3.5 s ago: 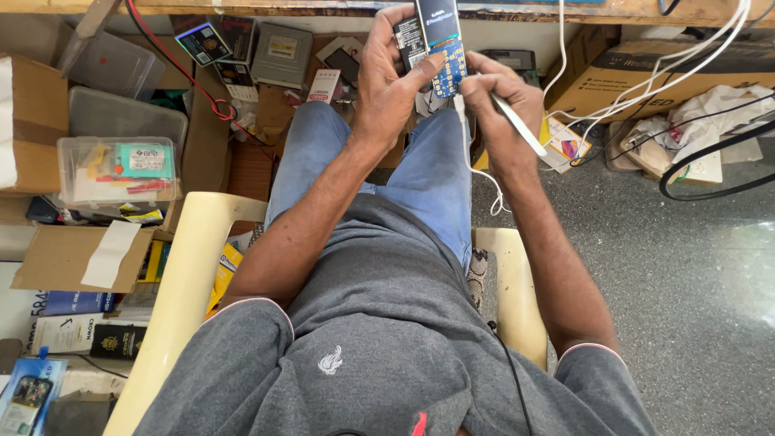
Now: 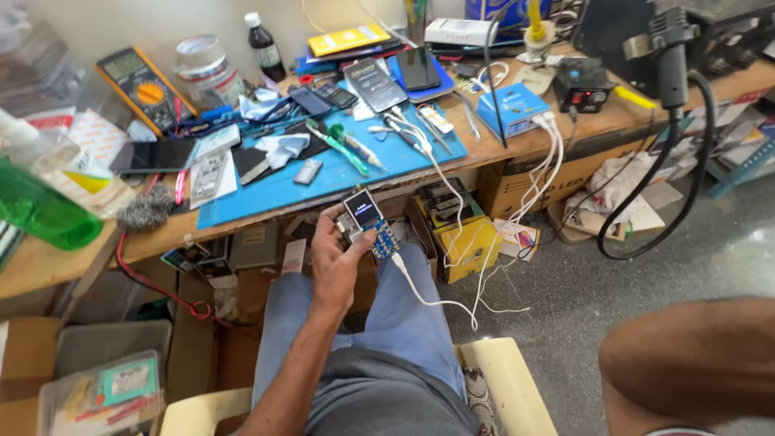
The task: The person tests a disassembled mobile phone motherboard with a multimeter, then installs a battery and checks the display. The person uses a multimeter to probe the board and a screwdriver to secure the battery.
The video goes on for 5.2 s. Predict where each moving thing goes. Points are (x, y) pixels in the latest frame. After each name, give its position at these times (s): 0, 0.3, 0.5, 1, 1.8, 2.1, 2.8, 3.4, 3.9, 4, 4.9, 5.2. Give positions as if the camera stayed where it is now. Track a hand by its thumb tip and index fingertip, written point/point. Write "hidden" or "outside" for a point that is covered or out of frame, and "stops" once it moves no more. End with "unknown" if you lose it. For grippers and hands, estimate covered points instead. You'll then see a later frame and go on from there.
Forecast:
blue phone motherboard with display: (371, 223) (371, 223) (374, 225) (387, 209) (398, 217) (397, 218) (394, 215) (395, 217) stops
black phone battery: (348, 228) (348, 226) (352, 226) (364, 209) (374, 214) (373, 215) (370, 213) (369, 216) stops
white USB charging cable: (451, 303) (459, 304) (458, 305) (433, 293) (443, 299) (444, 299) (451, 300) stops
left hand: (370, 233)/(353, 206) (372, 232)/(355, 206) (376, 232)/(360, 208) (387, 218)/(372, 192) (398, 230)/(385, 199) (397, 229)/(384, 200) (395, 227)/(379, 198) (396, 229)/(380, 200) stops

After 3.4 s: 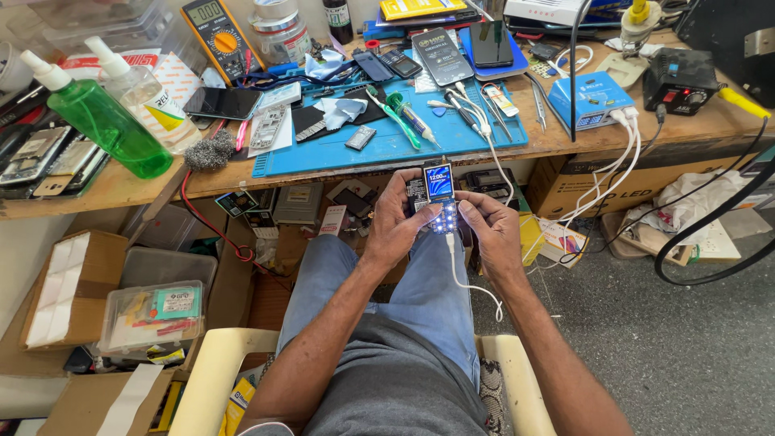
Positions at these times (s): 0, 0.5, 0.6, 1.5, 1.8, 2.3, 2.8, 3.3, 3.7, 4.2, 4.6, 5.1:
right hand: (463, 204)/(453, 195) (456, 210)/(449, 199) (455, 212)/(449, 200) (473, 208)/(478, 179) (469, 209)/(475, 178) (470, 211)/(476, 178) (468, 213)/(473, 177) (472, 214)/(478, 176) (475, 214)/(481, 175) (474, 212)/(480, 175) (475, 215)/(480, 176) (470, 219)/(471, 180)

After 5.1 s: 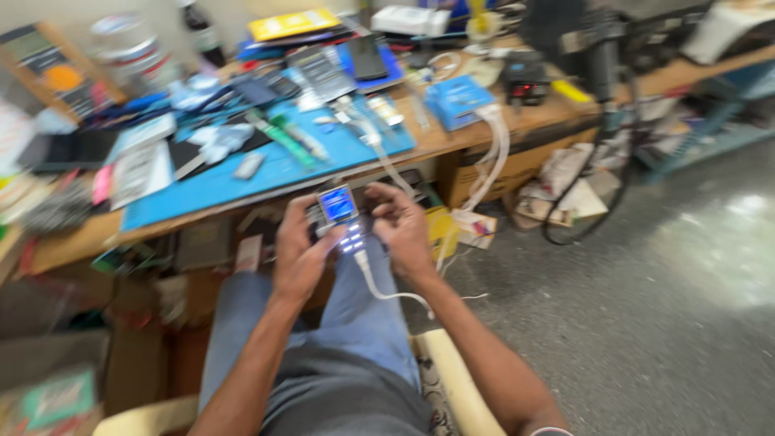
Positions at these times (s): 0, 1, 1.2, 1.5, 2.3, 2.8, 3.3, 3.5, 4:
blue phone motherboard with display: (343, 218) (337, 221) (340, 219) (344, 215) (372, 203) (365, 212) (203, 183) (124, 185) (161, 206)
black phone battery: (317, 218) (313, 220) (315, 220) (319, 217) (319, 130) (325, 135) stops
white USB charging cable: (409, 296) (406, 295) (407, 295) (401, 295) (402, 286) (388, 287) (403, 276) (416, 289) (351, 246)
left hand: (344, 230)/(327, 202) (338, 230)/(323, 202) (343, 231)/(324, 202) (343, 227)/(327, 197) (324, 127)/(317, 96) (364, 228)/(364, 208) (210, 206)/(199, 204) (123, 219)/(105, 195) (135, 214)/(187, 185)
right hand: (378, 227)/(370, 189) (371, 228)/(364, 190) (375, 228)/(368, 192) (370, 218)/(362, 200) (380, 229)/(383, 208) (378, 250)/(384, 224) (376, 310)/(376, 320) (416, 293)/(430, 266) (286, 198)/(288, 175)

